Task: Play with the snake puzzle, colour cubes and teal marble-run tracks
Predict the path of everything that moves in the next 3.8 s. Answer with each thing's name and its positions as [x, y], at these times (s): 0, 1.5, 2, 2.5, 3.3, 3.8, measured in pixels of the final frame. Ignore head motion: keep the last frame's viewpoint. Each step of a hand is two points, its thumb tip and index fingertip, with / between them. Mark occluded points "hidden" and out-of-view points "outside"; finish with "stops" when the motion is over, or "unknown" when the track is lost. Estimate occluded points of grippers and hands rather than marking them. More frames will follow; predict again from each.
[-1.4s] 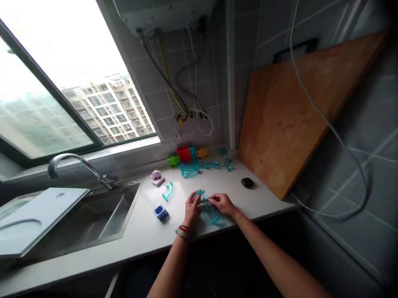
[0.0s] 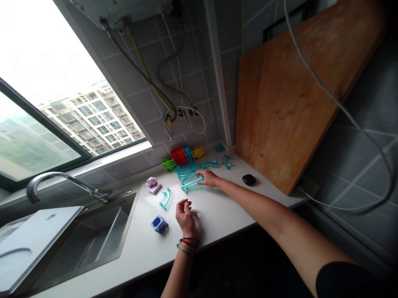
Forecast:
curved teal track: [166, 199] [166, 199] [166, 199] [166, 199] [167, 194] [191, 193]
curved teal track: [227, 162] [227, 162] [226, 160] [207, 182] [202, 188] [198, 192]
left hand: [187, 202]/[187, 201] [236, 158]/[233, 156] [228, 160]/[226, 158] [211, 172]/[210, 179] [174, 196]/[166, 192] [191, 189]/[184, 183]

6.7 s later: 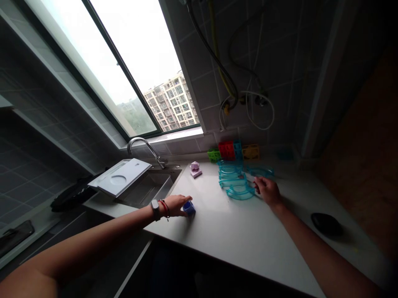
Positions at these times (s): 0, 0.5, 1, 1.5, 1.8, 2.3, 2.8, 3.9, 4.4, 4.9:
lilac snake puzzle: [196, 170] [196, 170] [196, 170] [196, 170] [196, 170] [196, 170] [198, 170] [231, 182] [227, 180] [226, 187]
dark blue cube: [188, 209] [202, 199] [224, 145] [228, 140] stops
left hand: [187, 218]/[192, 201] [200, 207]/[207, 192] [224, 148]/[227, 139] [230, 138]/[229, 134] [229, 139]/[229, 134] [217, 144]/[216, 139] [200, 165]/[198, 163] [238, 197]/[232, 178] [232, 186]/[228, 173] [235, 193]/[233, 182]

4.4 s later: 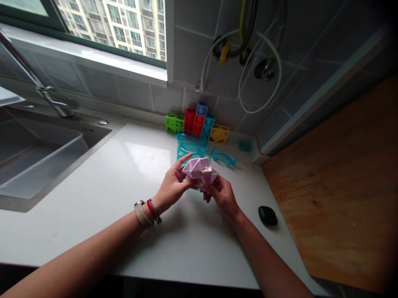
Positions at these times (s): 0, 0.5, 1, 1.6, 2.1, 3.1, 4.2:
lilac snake puzzle: [200, 172] [203, 186] [198, 182] [204, 184] [196, 175] [190, 174] [174, 186]
left hand: [202, 179]/[196, 157] [205, 190]/[206, 175] [200, 186]/[201, 167] [203, 192]/[200, 170] [205, 183]/[200, 174] [199, 181]/[197, 172] [199, 184]/[211, 172]
right hand: [204, 183]/[203, 182] [196, 200]/[218, 175] [201, 192]/[208, 173] [220, 195]/[211, 181] [212, 183]/[213, 175] [207, 188]/[202, 173] [210, 194]/[200, 184]

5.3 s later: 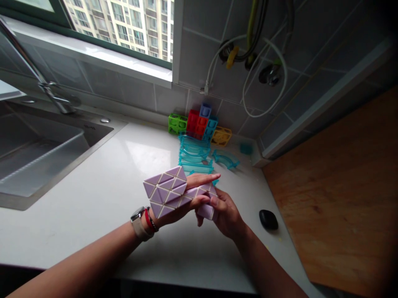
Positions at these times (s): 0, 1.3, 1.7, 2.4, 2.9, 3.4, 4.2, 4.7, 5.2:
lilac snake puzzle: [177, 193] [188, 170] [184, 166] [171, 181] [170, 205] [168, 197] [161, 162] [166, 168] [168, 170]
right hand: [211, 198]/[198, 202] [209, 198]/[212, 190] [209, 194]/[209, 194] [215, 183]/[198, 193] [215, 182]/[205, 187] [206, 189]/[214, 181] [203, 198]/[209, 179] [219, 184]/[201, 188] [222, 185]/[207, 204]

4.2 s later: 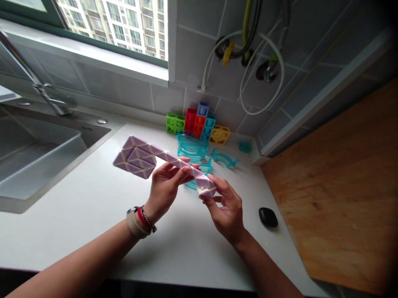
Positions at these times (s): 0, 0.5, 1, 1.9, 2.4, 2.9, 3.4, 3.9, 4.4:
lilac snake puzzle: [159, 161] [164, 168] [166, 170] [164, 186] [162, 182] [162, 185] [156, 188] [169, 174] [157, 194]
left hand: [191, 167]/[190, 161] [198, 176]/[196, 164] [202, 183]/[201, 170] [212, 203]/[211, 183] [205, 187]/[201, 174] [204, 189]/[199, 176] [205, 186]/[197, 175] [206, 189]/[198, 174] [211, 200]/[202, 185]
right hand: [202, 197]/[207, 178] [217, 182]/[199, 187] [221, 183]/[206, 203] [226, 176]/[206, 189] [218, 178]/[204, 198] [217, 178]/[208, 197] [205, 192]/[210, 181] [219, 184]/[211, 186] [219, 178]/[221, 201]

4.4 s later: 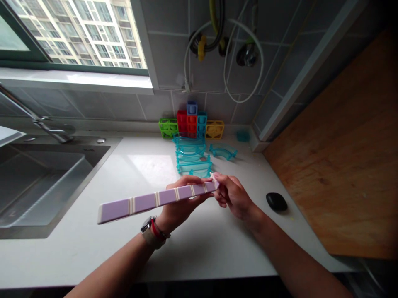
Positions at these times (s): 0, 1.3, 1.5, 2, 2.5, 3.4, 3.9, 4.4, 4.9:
lilac snake puzzle: [159, 199] [138, 209] [141, 210] [140, 198] [141, 191] [162, 174] [195, 190] [208, 200] [189, 204]
left hand: [212, 196]/[201, 183] [207, 190]/[202, 179] [207, 191]/[202, 182] [203, 188]/[198, 182] [205, 190]/[198, 184] [175, 166]/[185, 164] [189, 183]/[205, 204] [209, 185]/[204, 191] [192, 184]/[194, 206]
right hand: [216, 172]/[223, 195] [212, 181]/[213, 199] [216, 176]/[219, 203] [210, 186]/[213, 189] [215, 178]/[215, 197] [212, 176]/[215, 191] [215, 179]/[206, 180] [213, 176]/[208, 178] [212, 189]/[208, 179]

